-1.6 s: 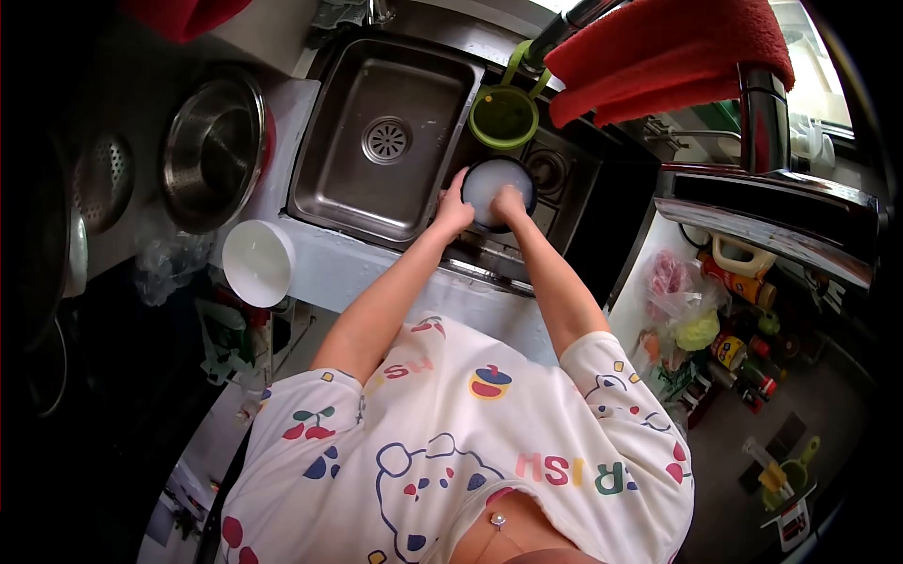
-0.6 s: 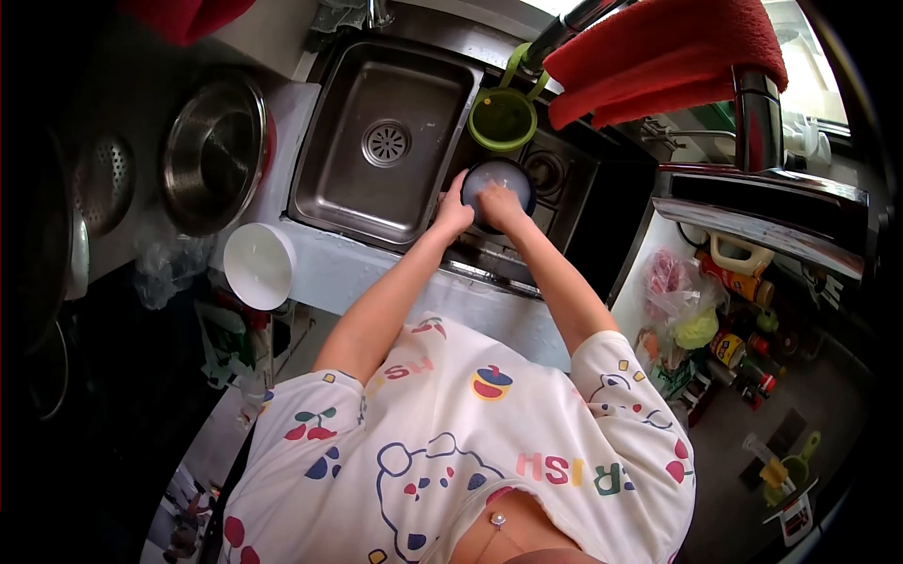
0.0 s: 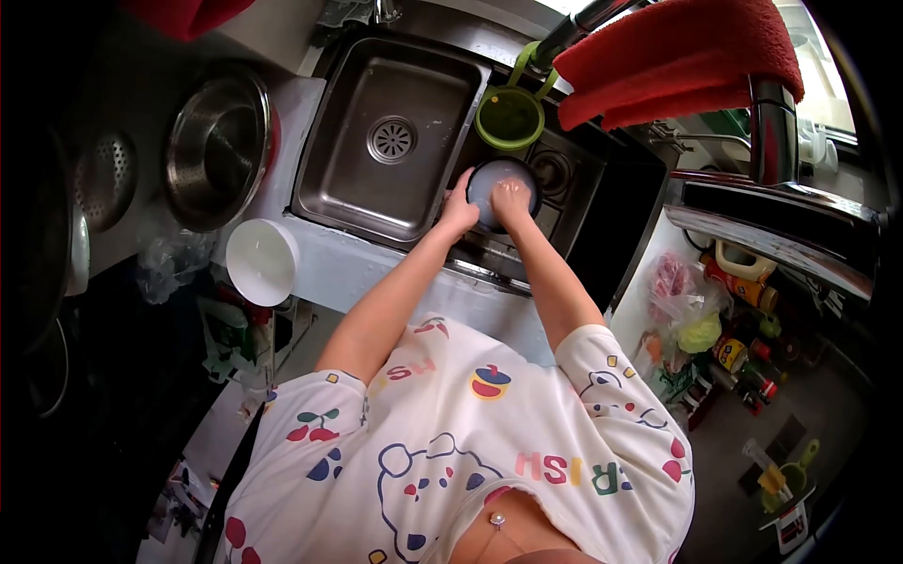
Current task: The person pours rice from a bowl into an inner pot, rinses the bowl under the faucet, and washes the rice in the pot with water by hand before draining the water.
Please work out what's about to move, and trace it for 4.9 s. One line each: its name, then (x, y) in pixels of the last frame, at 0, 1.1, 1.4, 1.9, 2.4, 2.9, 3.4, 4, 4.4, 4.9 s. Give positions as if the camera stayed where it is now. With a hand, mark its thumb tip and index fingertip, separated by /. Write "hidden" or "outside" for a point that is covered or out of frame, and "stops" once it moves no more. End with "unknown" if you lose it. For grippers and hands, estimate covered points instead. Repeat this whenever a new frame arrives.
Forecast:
copper-colored inner pot with dark lining: (502, 195) (503, 196) (521, 206) (547, 246) (547, 265) (546, 272) (542, 280) (538, 285) stops
left hand: (472, 207)/(471, 168) (473, 196)/(472, 169) (485, 206)/(488, 178) (504, 238)/(520, 205) (507, 258)/(522, 228) (502, 267)/(518, 243) (498, 273)/(517, 254) (497, 272)/(508, 268) stops
right hand: (498, 194)/(499, 190) (536, 199)/(544, 188) (562, 209)/(564, 199) (591, 259)/(590, 246) unknown

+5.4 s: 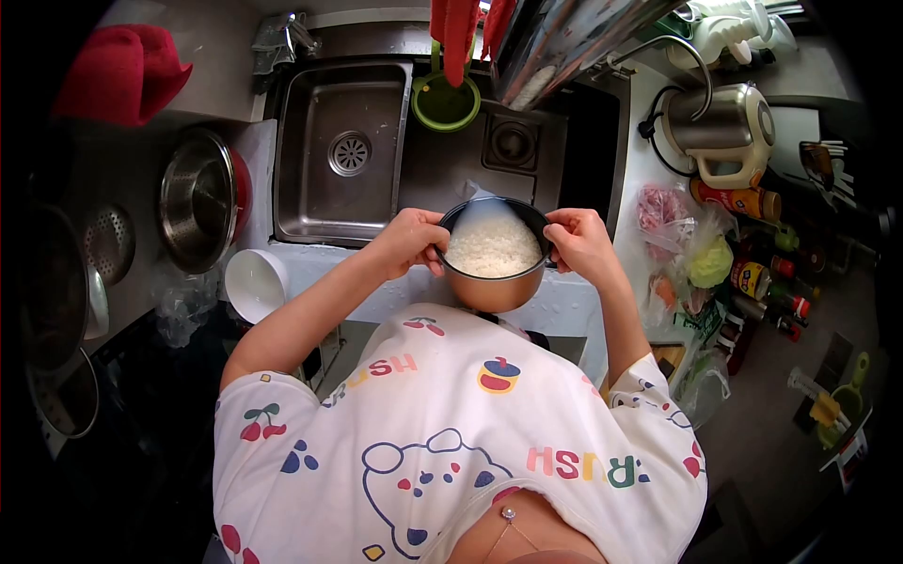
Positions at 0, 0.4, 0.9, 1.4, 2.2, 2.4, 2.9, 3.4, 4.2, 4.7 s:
copper-colored inner pot with dark lining: (494, 252) (495, 252) (497, 251) (501, 204) (488, 172) (488, 166) (486, 169) (481, 174) (464, 177) (464, 177)
left hand: (443, 246)/(460, 239) (446, 244)/(456, 243) (447, 243)/(457, 241) (454, 205)/(475, 167) (447, 180)/(456, 142) (444, 174)/(449, 136) (448, 174)/(451, 139) (451, 176)/(453, 147) (434, 177)/(433, 155) (431, 189)/(432, 159)
right hand: (553, 229)/(544, 232) (554, 229)/(546, 227) (555, 228)/(547, 226) (533, 60)/(527, 41) (494, 142)/(480, 130) (480, 169)/(459, 162) (467, 153)/(456, 146) (484, 163)/(471, 151) (451, 193)/(433, 181) (441, 182)/(435, 174)

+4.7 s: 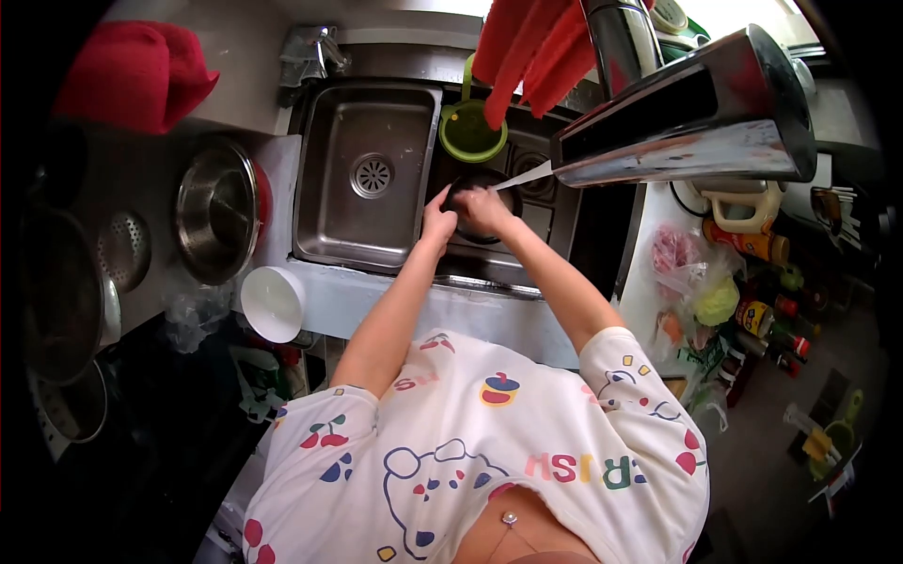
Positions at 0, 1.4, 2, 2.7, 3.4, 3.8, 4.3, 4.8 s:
left hand: (452, 218)/(454, 187) (454, 217)/(454, 183) (458, 209)/(452, 179) (472, 185)/(483, 190) (483, 199)/(488, 188) (478, 191)/(481, 191) (485, 195)/(485, 189) (489, 201)/(490, 192)
right hand: (463, 211)/(457, 203) (471, 199)/(470, 192) (484, 200)/(482, 188) (490, 187)/(483, 193) (492, 198)/(488, 187) (492, 191)/(484, 193) (496, 201)/(490, 195) (491, 194)/(484, 191)

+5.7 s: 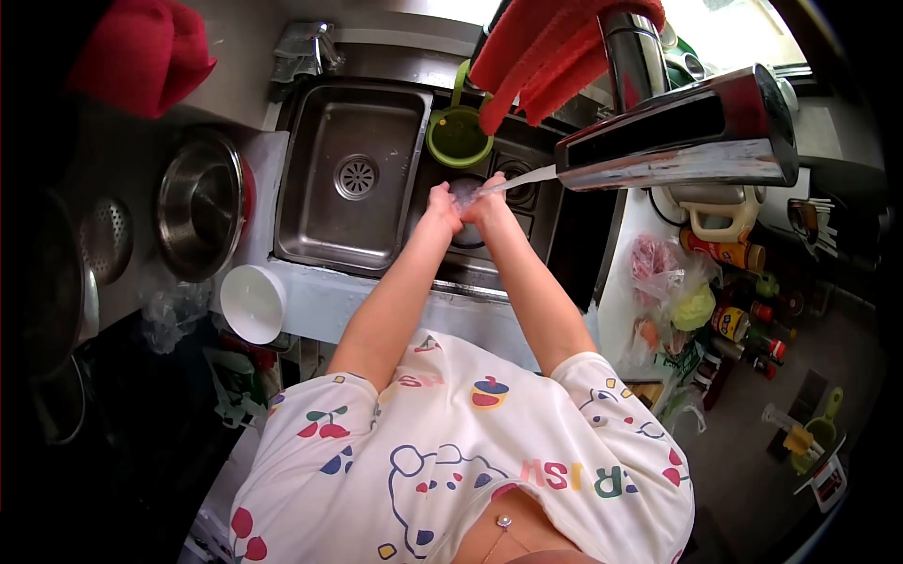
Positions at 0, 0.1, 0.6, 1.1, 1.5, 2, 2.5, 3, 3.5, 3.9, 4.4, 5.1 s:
left hand: (444, 182)/(465, 186) (443, 179)/(466, 185) (481, 182)/(504, 186) (494, 195)/(501, 198) (441, 175)/(463, 184) (441, 173)/(467, 179) (445, 168)/(476, 174) (441, 208)/(437, 189) (438, 188)/(440, 184) (447, 167)/(475, 167) (454, 193)/(460, 183) (432, 214)/(433, 184)
right hand: (495, 169)/(461, 181) (496, 169)/(461, 183) (524, 185)/(488, 198) (496, 186)/(486, 195) (464, 174)/(453, 182) (481, 168)/(459, 180) (452, 202)/(454, 182) (483, 201)/(477, 190) (483, 168)/(447, 180) (488, 167)/(459, 173) (540, 138)/(548, 115) (521, 168)/(534, 144)

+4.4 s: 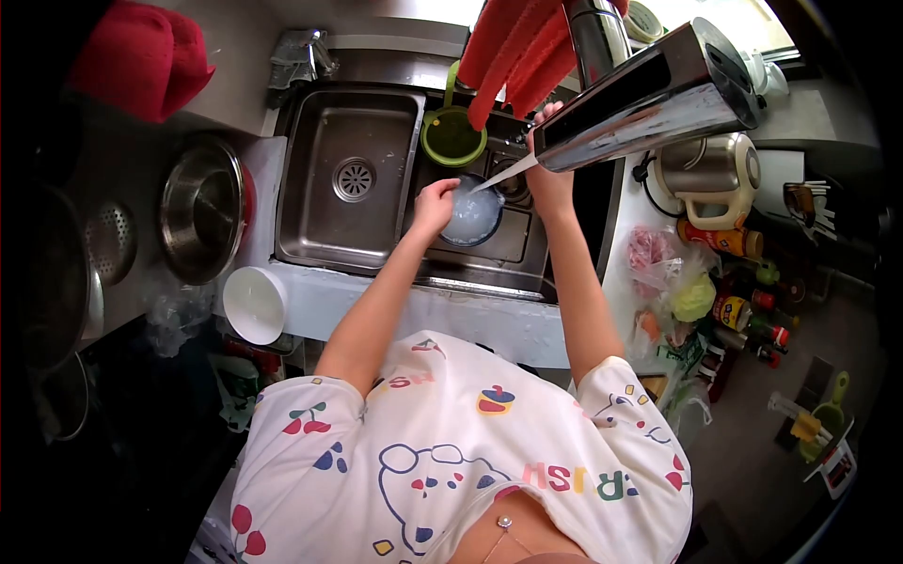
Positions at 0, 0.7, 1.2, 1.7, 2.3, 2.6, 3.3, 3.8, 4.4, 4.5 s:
copper-colored inner pot with dark lining: (468, 210) (467, 207) (472, 206) (488, 227) (503, 239) (507, 243) (508, 252) (509, 261) (518, 263) (522, 262)
left hand: (449, 192)/(455, 182) (429, 214)/(429, 184) (431, 210)/(432, 188) (438, 231)/(440, 206) (446, 228)/(447, 208) (449, 228)/(450, 207) (449, 245)/(456, 216) (451, 251)/(461, 225) stops
right hand: (528, 132)/(536, 109) (514, 164)/(526, 140) (500, 209)/(504, 196) (520, 233)/(521, 220) (533, 235)/(534, 223) (535, 235)/(536, 222) (539, 239)/(537, 228) (539, 242)/(535, 234) (547, 255)/(533, 224) (546, 255)/(534, 221)

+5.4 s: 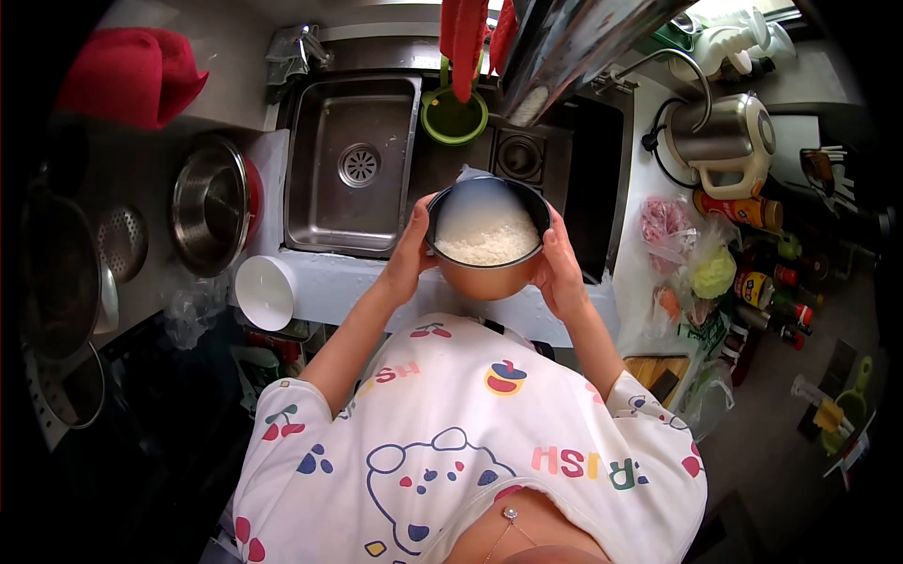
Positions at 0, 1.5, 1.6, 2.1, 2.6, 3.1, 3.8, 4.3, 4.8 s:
copper-colored inner pot with dark lining: (488, 237) (489, 241) (490, 241) (489, 241) (488, 243) (488, 243) (488, 192) (494, 185) (498, 190)
left hand: (418, 200)/(446, 198) (423, 200)/(445, 198) (422, 200)/(444, 199) (422, 200)/(445, 200) (423, 200)/(444, 201) (421, 201)/(444, 202) (441, 224)/(437, 159) (445, 211)/(442, 145) (453, 213)/(449, 150)
right hand: (549, 227)/(537, 200) (554, 229)/(537, 207) (555, 227)/(538, 208) (557, 225)/(537, 210) (557, 225)/(535, 213) (552, 228)/(534, 211) (537, 94)/(531, 73) (545, 96)/(538, 84) (484, 197)/(451, 180)

